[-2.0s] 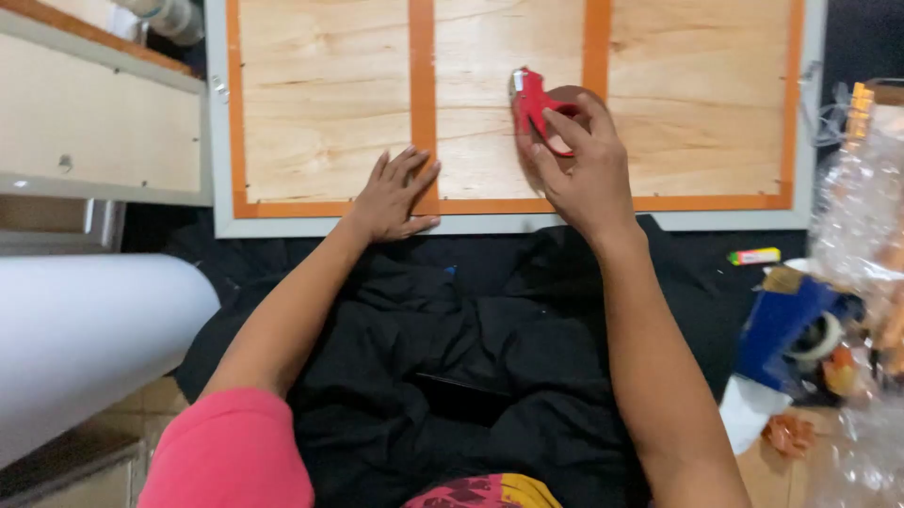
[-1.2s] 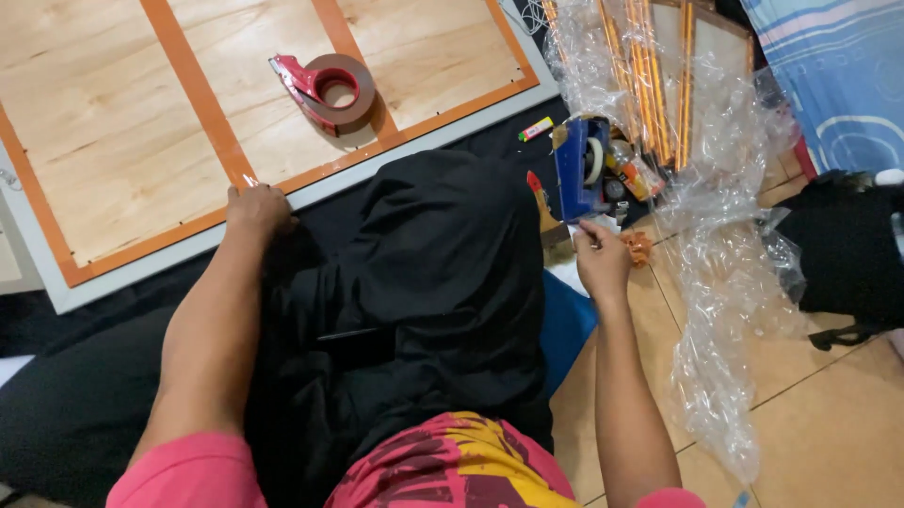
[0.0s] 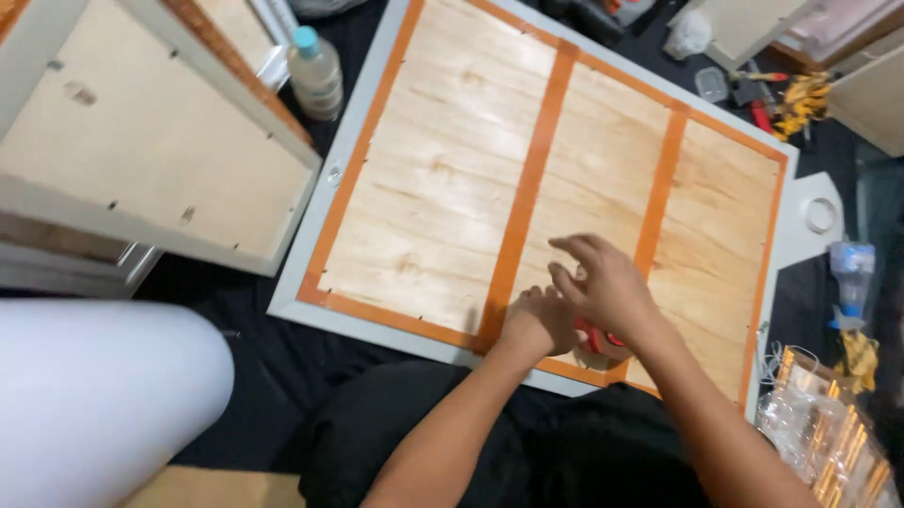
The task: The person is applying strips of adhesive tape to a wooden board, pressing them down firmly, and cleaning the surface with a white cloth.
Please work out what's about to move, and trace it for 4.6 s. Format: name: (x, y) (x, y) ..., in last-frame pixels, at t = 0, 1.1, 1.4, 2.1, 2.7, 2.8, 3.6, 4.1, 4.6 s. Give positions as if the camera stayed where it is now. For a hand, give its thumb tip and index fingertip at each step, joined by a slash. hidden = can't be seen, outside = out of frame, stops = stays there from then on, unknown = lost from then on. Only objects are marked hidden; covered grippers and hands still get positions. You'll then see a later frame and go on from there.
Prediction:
red tape dispenser with brown tape roll: (599, 340) (599, 340) (638, 303) (607, 315) (607, 315) (607, 315) (598, 310) (627, 308) (680, 298)
small white tissue: outside outside outside outside outside outside (571, 252) (558, 268) (567, 277)
large white tissue: outside outside outside outside outside outside (562, 253) (547, 270) (554, 279)
left hand: (581, 335)/(565, 304) (542, 330)/(515, 252) (560, 331)/(532, 256) (549, 318)/(525, 257) (554, 317)/(531, 259) (564, 311)/(543, 257) (556, 241)/(557, 231) (542, 251)/(552, 246) (554, 261)/(558, 256)
right hand: (552, 267)/(549, 240) (662, 300)/(637, 291) (758, 328)/(737, 305) outside outside outside (637, 299)/(641, 264) (671, 307)/(668, 293) (697, 291)/(721, 276)

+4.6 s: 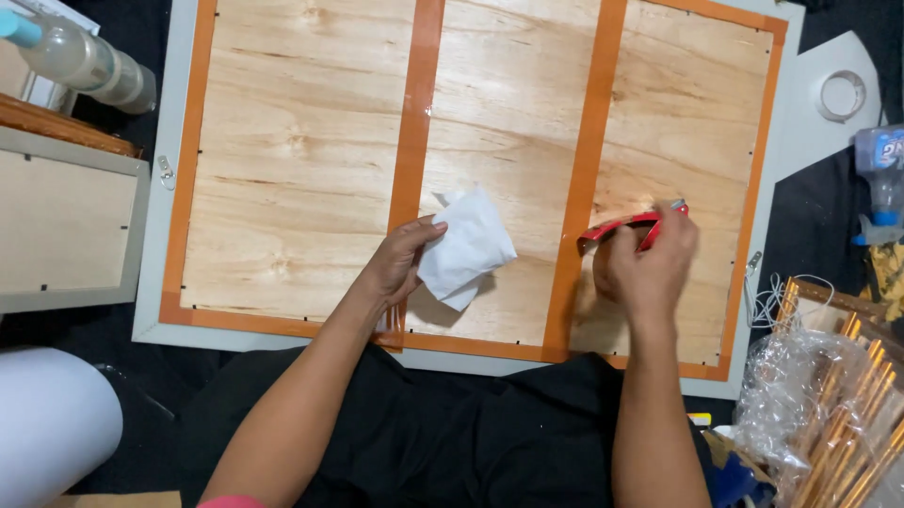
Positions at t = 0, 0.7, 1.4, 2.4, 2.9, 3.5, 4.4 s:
red tape dispenser with brown tape roll: (630, 243) (664, 234) stops
small white tissue: (463, 248) (460, 230) (487, 229) (488, 293) (390, 316) (418, 1) outside
large white tissue: (463, 248) (457, 229) (636, 236) (627, 238) stops
left hand: (442, 232)/(456, 222) (426, 213)/(442, 202) (459, 219)/(465, 197) (479, 289)/(484, 261) (361, 209)/(341, 176) (419, 225)/(394, 173) (446, 233)/(425, 181)
right hand: (624, 243)/(657, 217) (542, 266)/(536, 260) (707, 261)/(700, 255) (493, 280)/(501, 248) (382, 358)/(391, 311) (385, 28)/outside outside

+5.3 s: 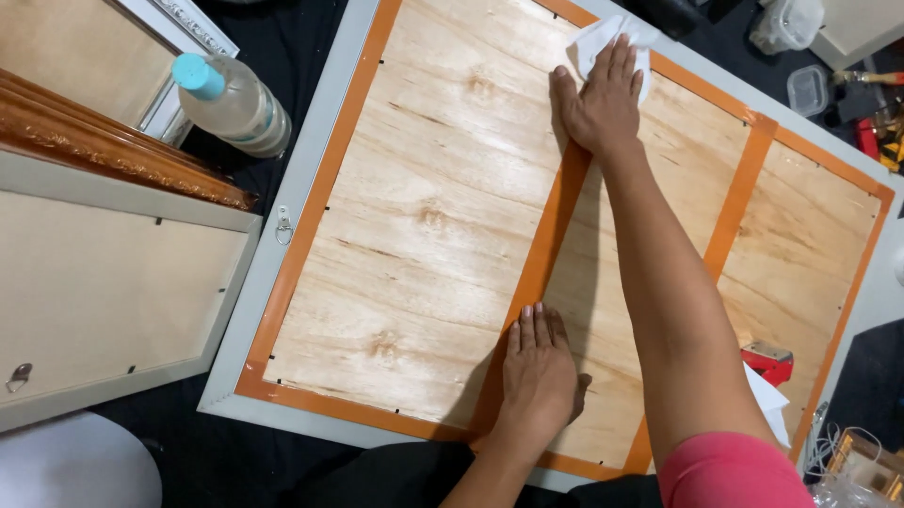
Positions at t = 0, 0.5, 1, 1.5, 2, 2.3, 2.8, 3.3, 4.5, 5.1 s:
small white tissue: (612, 45) (645, 40) (625, 120) (626, 105) (631, 67) (614, 33) (557, 222) (526, 422) hidden (495, 409)
left hand: (584, 373)/(551, 311) (589, 382)/(554, 315) (599, 359)/(559, 305) (578, 311)/(540, 264) (579, 303)/(542, 260) (577, 302)/(540, 257) (536, 298)/(494, 251) (510, 455)/(485, 382) (458, 329)/(448, 292) (488, 424)/(467, 373)
right hand: (560, 70)/(614, 42) (626, 59)/(639, 75) (627, 44)/(637, 38) (631, 40)/(617, 36) (644, 51)/(651, 58) (588, 76)/(614, 46) (534, 275)/(554, 231) (508, 475)/(516, 424) unknown

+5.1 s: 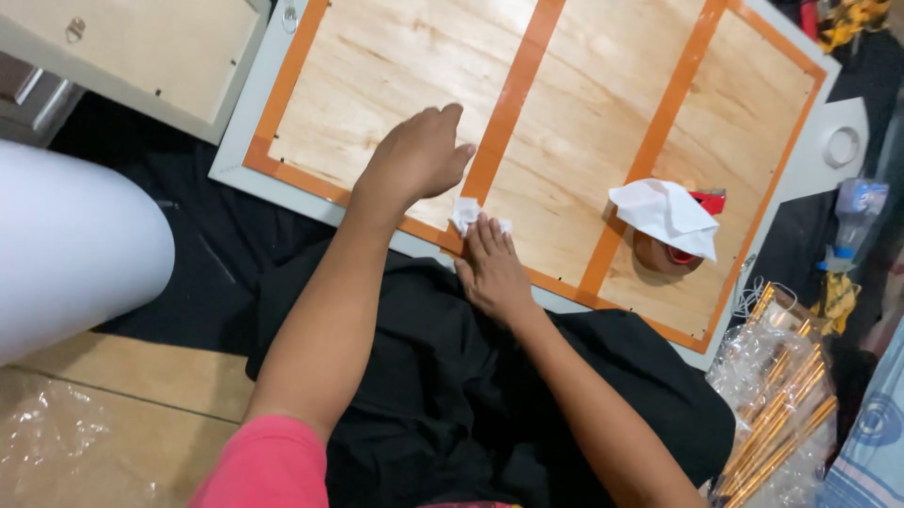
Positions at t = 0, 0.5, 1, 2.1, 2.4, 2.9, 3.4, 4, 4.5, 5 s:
small white tissue: (473, 217) (535, 3) outside (483, 242) (492, 105) outside (521, 106) (683, 114) outside (716, 27)
left hand: (468, 149)/(452, 123) (481, 151)/(464, 125) (474, 134)/(462, 109) (459, 144)/(442, 119) (464, 130)/(446, 106) (476, 120)/(462, 99) (512, 120)/(506, 81) (555, 170)/(540, 112) (540, 157)/(517, 104) (541, 158)/(518, 105)
right hand: (457, 260)/(472, 223) (510, 59)/(537, 33) outside (462, 287)/(476, 247) (468, 157)/(496, 124) outside (493, 169)/(503, 128) (635, 133)/(659, 119) (680, 15)/(713, 11) (663, 53)/(696, 44)

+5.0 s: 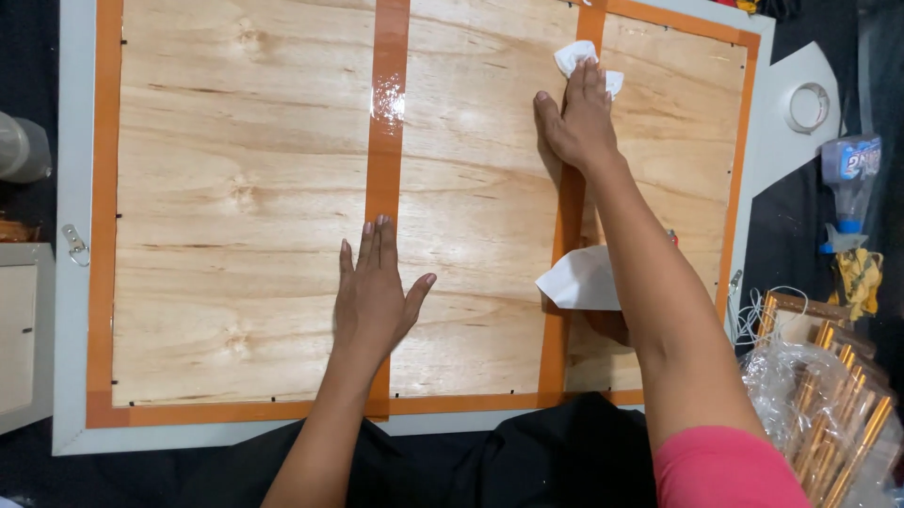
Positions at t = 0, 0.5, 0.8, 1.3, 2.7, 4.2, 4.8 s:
red tape dispenser with brown tape roll: (610, 323) (610, 323) (610, 323) (610, 323) (610, 323) (894, 387) outside
small white tissue: (583, 65) (600, 11) (578, 89) (445, 355) (754, 464) (740, 429) (818, 450)
large white tissue: (581, 279) (581, 279) (581, 279) (581, 279) (438, 275) (530, 176) (530, 176)
left hand: (431, 275)/(386, 221) (431, 266)/(388, 218) (424, 266)/(379, 216) (434, 310)/(394, 258) (437, 291)/(437, 270) (727, 417)/(752, 392) (798, 474)/(797, 458)
right hand: (544, 92)/(584, 62) (557, 29)/(594, 1) (552, 125)/(584, 86) (466, 352)/(458, 340) (537, 327)/(528, 288) outside/(832, 351) outside/(874, 330)

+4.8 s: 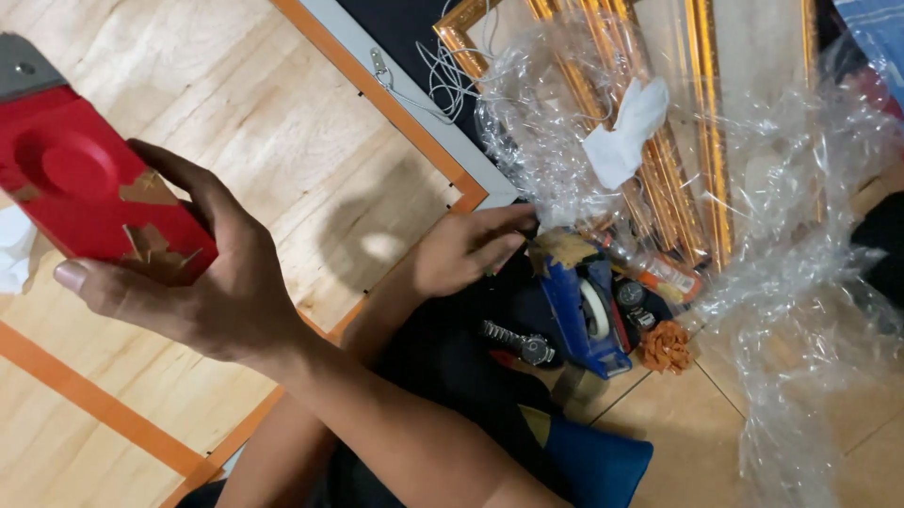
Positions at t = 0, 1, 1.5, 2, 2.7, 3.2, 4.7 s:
red tape dispenser with brown tape roll: (92, 183) (51, 474) (52, 444) (117, 476) (181, 396) outside (184, 449)
left hand: (520, 238)/(536, 208) outside/(20, 415) outside unknown
right hand: (82, 274)/(116, 156) outside/(73, 431) (65, 494)/(92, 421) outside/(59, 481) (191, 446)/(146, 432) outside (168, 501)/outside

